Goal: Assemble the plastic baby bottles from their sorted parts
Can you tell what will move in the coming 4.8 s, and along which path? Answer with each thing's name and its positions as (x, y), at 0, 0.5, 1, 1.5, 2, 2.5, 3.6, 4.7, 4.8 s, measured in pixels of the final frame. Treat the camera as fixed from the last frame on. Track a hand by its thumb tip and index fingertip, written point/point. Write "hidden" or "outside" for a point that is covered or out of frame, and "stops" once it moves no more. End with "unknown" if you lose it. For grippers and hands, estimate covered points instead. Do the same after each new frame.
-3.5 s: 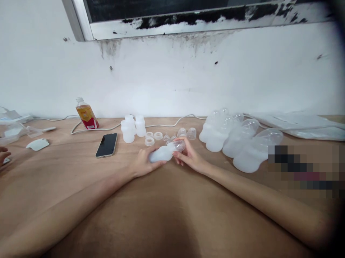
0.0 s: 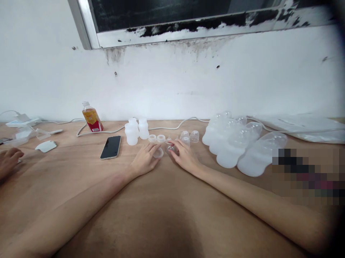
translucent screw collar ring: (158, 153) (156, 151) (160, 153) (161, 155) (162, 154) (164, 157) stops
clear silicone nipple: (171, 149) (165, 152) (170, 147) (166, 152) (164, 152) (164, 154) stops
left hand: (160, 158)/(162, 146) (155, 156)/(157, 146) (160, 160)/(160, 147) (163, 161)/(162, 146) (163, 161)/(164, 147) (162, 158)/(162, 154) (163, 159)/(163, 158) stops
right hand: (172, 150)/(166, 143) (167, 156)/(161, 152) (172, 150)/(168, 142) (170, 155)/(162, 153) (167, 157)/(165, 155) (167, 156)/(163, 153) (166, 158)/(165, 156) (167, 162)/(162, 154) (168, 162)/(162, 154)

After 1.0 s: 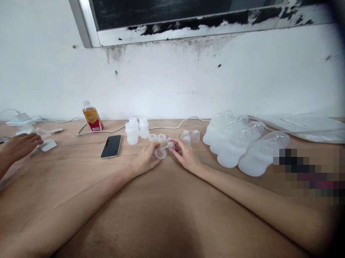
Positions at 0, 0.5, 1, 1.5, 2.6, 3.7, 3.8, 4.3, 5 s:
translucent screw collar ring: (160, 153) (162, 154) (162, 153) (164, 156) (165, 159) (166, 158) (166, 158) (167, 158) (164, 155)
clear silicone nipple: (170, 146) (166, 151) (165, 152) (164, 154) (165, 156) (166, 156) (166, 156) (167, 156) (164, 153)
left hand: (161, 159)/(161, 146) (163, 161)/(163, 145) (164, 160)/(165, 146) (162, 157)/(162, 154) (163, 158)/(163, 157) (162, 158)/(163, 158) (162, 158)/(163, 157) (162, 158)/(166, 155) (160, 158)/(162, 155)
right hand: (172, 149)/(168, 141) (170, 154)/(163, 152) (168, 156)/(165, 154) (168, 155)/(164, 152) (167, 157)/(166, 156) (168, 161)/(163, 153) (168, 161)/(163, 153) (169, 160)/(164, 153) (169, 157)/(164, 151)

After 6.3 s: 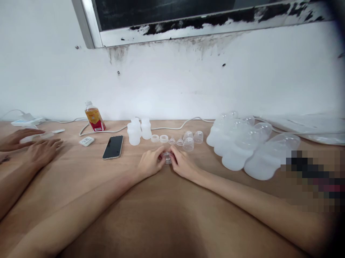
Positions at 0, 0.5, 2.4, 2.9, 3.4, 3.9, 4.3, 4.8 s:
translucent screw collar ring: (168, 158) (166, 157) (165, 164) (177, 146) (175, 145) (174, 151) (173, 149) (175, 155)
clear silicone nipple: (168, 156) (166, 155) (165, 162) (178, 144) (179, 145) (177, 151) (177, 148) (176, 146)
frosted baby bottle body: (134, 134) (134, 134) (134, 134) (162, 149) (161, 149) (160, 151) (161, 151) (164, 155)
left hand: (164, 157)/(165, 156) (163, 160)/(166, 155) (138, 137)/(132, 133) (167, 156)/(164, 144) (161, 156)/(162, 141) (160, 159)/(163, 145) (161, 158)/(162, 143) (162, 162)/(165, 147)
right hand: (171, 156)/(168, 156) (170, 159)/(165, 154) (164, 168)/(160, 162) (178, 142)/(179, 140) (173, 150)/(173, 141) (173, 155)/(170, 147) (173, 152)/(169, 143) (171, 147)/(174, 159)

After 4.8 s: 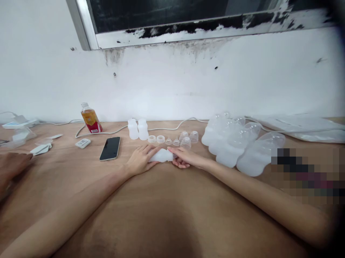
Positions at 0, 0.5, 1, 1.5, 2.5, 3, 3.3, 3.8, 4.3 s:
translucent screw collar ring: (172, 155) (171, 155) (166, 144) (166, 144) (171, 148) (179, 142) hidden hidden hidden
clear silicone nipple: (172, 146) (171, 144) (170, 142) (169, 142) (175, 146) (181, 137) hidden hidden hidden
frosted baby bottle body: (161, 156) (160, 157) (155, 148) (155, 148) (160, 154) (174, 152) (196, 144) (203, 141) (205, 139)
clear dome cap: (185, 143) (185, 143) (184, 142) (180, 142) (177, 146) (181, 138) (203, 130) hidden hidden
left hand: (159, 162)/(161, 148) (161, 165)/(161, 150) (157, 156)/(154, 144) (157, 155)/(154, 143) (164, 161)/(164, 150) (168, 169)/(166, 155) (166, 168)/(165, 159) stops
right hand: (168, 147)/(171, 159) (167, 151)/(172, 155) (183, 141)/(184, 135) (182, 140)/(182, 145) (173, 151)/(172, 144) (177, 146)/(180, 134) (194, 137)/(205, 126) (203, 132)/(211, 122) (193, 132)/(200, 116)

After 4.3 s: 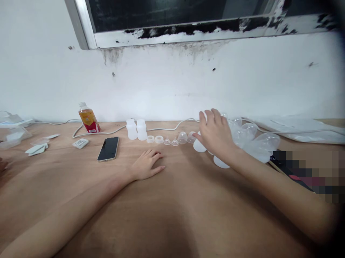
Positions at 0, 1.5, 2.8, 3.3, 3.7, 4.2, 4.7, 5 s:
translucent screw collar ring: (159, 139) (160, 139) (157, 154) (160, 155) (159, 155) (159, 154) (161, 155) (163, 156)
clear silicone nipple: (175, 143) (175, 141) (171, 150) (177, 146) (167, 143) (165, 142) (168, 151) (168, 154)
left hand: (164, 168)/(164, 157) (162, 152)/(162, 141) (159, 159)/(161, 148) (158, 160)/(160, 150) (159, 160)/(159, 150) (159, 159)/(159, 150) (161, 162)/(162, 150) (166, 162)/(166, 150)
right hand: (191, 132)/(198, 116) (173, 141)/(174, 137) (172, 155)/(168, 147) (177, 147)/(178, 145) (171, 149)/(167, 141) (165, 143)/(162, 140) (170, 157)/(163, 149) (169, 160)/(166, 156)

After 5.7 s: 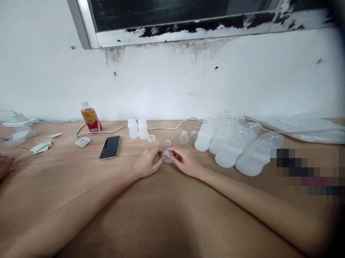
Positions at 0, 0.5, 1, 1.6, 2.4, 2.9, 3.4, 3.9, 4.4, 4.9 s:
translucent screw collar ring: (168, 158) (168, 160) (167, 160) (166, 158) (167, 157) (166, 160) (167, 155) (173, 149) (172, 150) (174, 144)
clear silicone nipple: (168, 154) (168, 157) (167, 157) (166, 155) (167, 154) (167, 157) (167, 152) (174, 144) (173, 145) (177, 143)
frosted baby bottle body: (143, 129) (143, 129) (143, 129) (143, 129) (143, 129) (143, 129) (143, 130) (155, 147) (155, 148) (159, 150)
left hand: (163, 158)/(165, 156) (165, 158)/(165, 159) (164, 158)/(164, 159) (163, 160)/(164, 157) (164, 159)/(166, 154) (163, 160)/(166, 157) (145, 129)/(145, 117) (160, 155)/(157, 145) (160, 155)/(158, 149) (161, 159)/(159, 142)
right hand: (169, 156)/(164, 153) (170, 157)/(167, 158) (171, 158)/(168, 158) (170, 161)/(165, 155) (170, 157)/(166, 154) (169, 160)/(164, 156) (165, 157)/(162, 150) (173, 146)/(174, 140) (171, 146)/(170, 142) (177, 142)/(177, 140)

